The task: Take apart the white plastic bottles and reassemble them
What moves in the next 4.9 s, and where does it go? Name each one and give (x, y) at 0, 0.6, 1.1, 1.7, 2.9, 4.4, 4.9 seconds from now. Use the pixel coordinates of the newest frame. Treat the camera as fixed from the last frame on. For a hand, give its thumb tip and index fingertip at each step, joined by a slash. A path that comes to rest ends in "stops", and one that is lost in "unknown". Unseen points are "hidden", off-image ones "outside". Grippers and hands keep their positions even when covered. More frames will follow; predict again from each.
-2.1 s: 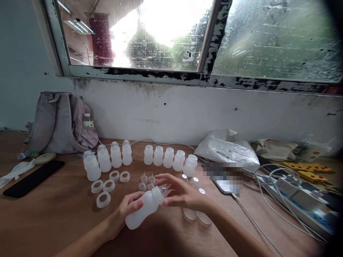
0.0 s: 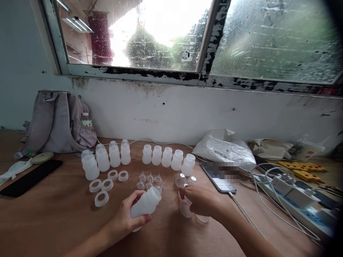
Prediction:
white plastic baby bottle with collar and nipple: (145, 205) (141, 199) (143, 202) (145, 208) (153, 203) (136, 153) (135, 154)
clear plastic dome cap: (186, 207) (169, 181) (162, 192) (162, 197) (154, 190) (137, 140) (135, 142)
left hand: (151, 217)/(149, 198) (145, 202)/(145, 192) (146, 205)/(147, 196) (148, 212)/(147, 201) (156, 209)/(153, 180) (143, 139)/(137, 138) (141, 143)/(136, 139)
right hand: (191, 205)/(181, 201) (175, 177)/(174, 178) (168, 188)/(167, 186) (167, 196)/(167, 190) (168, 188)/(165, 179) (155, 203)/(153, 189) (157, 199)/(155, 185)

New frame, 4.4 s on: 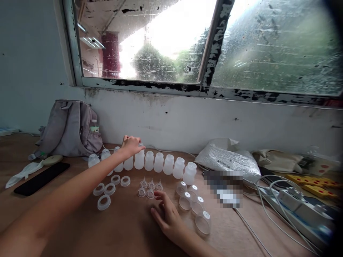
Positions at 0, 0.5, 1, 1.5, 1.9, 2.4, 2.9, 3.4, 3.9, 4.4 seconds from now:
white screw collar ring: (99, 189) (99, 189) (99, 189) (99, 189) (99, 189) (99, 188) (134, 198) (142, 208) (144, 210) (159, 198)
white screw collar ring: (104, 202) (104, 202) (104, 202) (107, 202) (124, 189) stops
clear silicone nipple: (151, 193) (151, 193) (151, 193) (151, 193) (151, 193) (150, 193) (141, 212) (143, 208) (144, 206) (158, 199)
left hand: (146, 146)/(141, 144) (143, 149)/(140, 145) (123, 183)/(126, 178) (108, 205)/(106, 208) (121, 192)/(124, 188) (99, 193)/(98, 191) (132, 203)/(133, 203) (146, 215)/(146, 204) (145, 200)/(144, 205) (155, 198)/(157, 198)
right hand: (155, 209)/(154, 194) (157, 205)/(156, 191) (156, 207)/(151, 195) (153, 211)/(148, 196) (153, 211)/(148, 196) (152, 211)/(148, 196) (153, 224)/(140, 218) (156, 207)/(147, 202) (156, 210)/(147, 202) (161, 198)/(162, 199)

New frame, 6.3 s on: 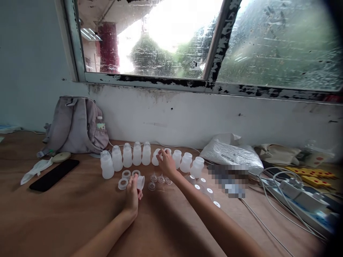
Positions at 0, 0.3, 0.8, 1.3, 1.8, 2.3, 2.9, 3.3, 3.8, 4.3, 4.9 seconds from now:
white plastic bottle body: (156, 157) (161, 179) (166, 196) (168, 194) (168, 195) (168, 198) (163, 212) (163, 226) (166, 211) (160, 203) (158, 205)
white screw collar ring: (140, 183) (141, 184) (149, 190) (156, 185) (156, 188) (156, 188) (151, 193) (147, 200) (157, 187) (153, 182) (157, 183)
clear silicone nipple: hidden hidden hidden hidden hidden (151, 184) (148, 186) (145, 195) (155, 180) (151, 175) (156, 177)
left hand: (138, 175)/(138, 183) (138, 177)/(137, 188) (147, 180)/(146, 189) (155, 184)/(155, 179) (155, 185)/(151, 174) (158, 187)/(155, 178) (157, 186)/(159, 182) (158, 194)/(157, 199) (161, 191)/(161, 186) (154, 186)/(162, 188) (153, 186)/(162, 193)
right hand: (158, 155)/(157, 154) (168, 178)/(169, 170) (163, 206)/(163, 186) (164, 203)/(163, 184) (164, 204)/(163, 185) (164, 204)/(163, 186) (157, 216)/(163, 200) (156, 226)/(159, 210) (162, 200)/(160, 201) (169, 187)/(170, 194) (203, 189)/(193, 187)

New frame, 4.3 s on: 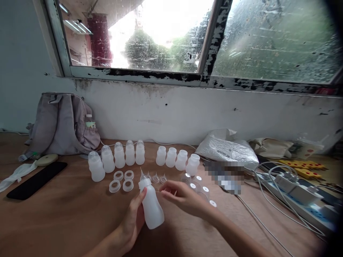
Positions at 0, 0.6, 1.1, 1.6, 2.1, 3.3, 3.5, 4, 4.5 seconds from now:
white plastic bottle body: (152, 208) (150, 209) (148, 207) (150, 210) (152, 212) (153, 207) (154, 210) (154, 214) (149, 191)
white screw collar ring: (145, 184) (150, 185) (149, 183) (154, 186) (159, 191) (166, 203) (167, 205) (167, 208) (159, 183)
clear silicone nipple: (143, 176) (149, 178) (149, 176) (156, 178) (163, 184) (172, 200) (173, 202) hidden hidden
clear plastic dome cap: (191, 188) (190, 192) (179, 196) (179, 193) (171, 175) (171, 201) (172, 203) (172, 204) (163, 180)
left hand: (146, 188)/(155, 190) (145, 188)/(156, 194) (144, 187)/(156, 195) (160, 198)/(155, 194) (164, 205)/(161, 197) (162, 219)/(161, 198) (161, 221)/(161, 200) (162, 224)/(160, 200) (148, 198)/(147, 180)
right hand: (162, 189)/(163, 196) (199, 187)/(188, 186) (180, 189)/(183, 188) (180, 195)/(175, 186) (178, 168)/(171, 165) (165, 180)/(167, 197) (165, 180)/(164, 197) (163, 185)/(160, 198) (162, 180)/(159, 172)

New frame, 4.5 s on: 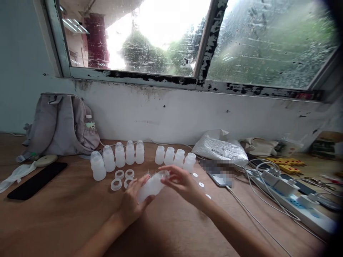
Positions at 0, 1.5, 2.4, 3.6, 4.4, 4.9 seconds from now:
white plastic bottle body: (150, 188) (150, 153) stops
white screw collar ring: (160, 179) (150, 145) stops
white screw collar ring: (128, 183) (133, 178) (144, 188) (152, 186) (154, 187) (137, 177)
clear silicone nipple: (146, 184) (146, 184) (145, 187) (151, 186) (149, 185) (132, 176)
clear plastic dome cap: (163, 176) (151, 143) stops
left hand: (150, 193)/(149, 177) (134, 181)/(135, 180) (148, 192)/(148, 180) (150, 191)/(151, 184) (150, 185)/(147, 181) (136, 175)/(135, 177)
right hand: (164, 176)/(161, 169) (150, 169)/(149, 169) (157, 185)/(150, 182) (153, 185)/(156, 184) (152, 184)/(154, 180) (163, 159)/(161, 149)

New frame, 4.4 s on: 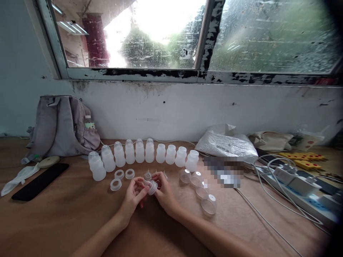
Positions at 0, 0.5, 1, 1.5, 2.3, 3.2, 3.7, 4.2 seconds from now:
white plastic bottle body: (161, 153) (160, 153) (161, 162) (148, 179) (147, 176) (147, 175) (148, 176) (147, 180)
white screw collar ring: (152, 188) (135, 177) (134, 177) (132, 176) (134, 176) (135, 175) stops
clear silicone nipple: (147, 186) (130, 176) (128, 177) (127, 175) (128, 175) stops
left hand: (148, 186)/(145, 182) (133, 176)/(133, 177) (130, 175)/(132, 179) (129, 175)/(130, 177) (130, 173)/(130, 175) (128, 175)/(128, 168) (131, 175)/(128, 168) (132, 175)/(130, 170)
right hand: (150, 185)/(152, 180) (162, 158)/(160, 147) (160, 157)/(161, 157) (145, 185)/(146, 166) (148, 183)/(143, 170) (147, 183)/(144, 170) (149, 184)/(145, 170) (147, 189)/(146, 180)

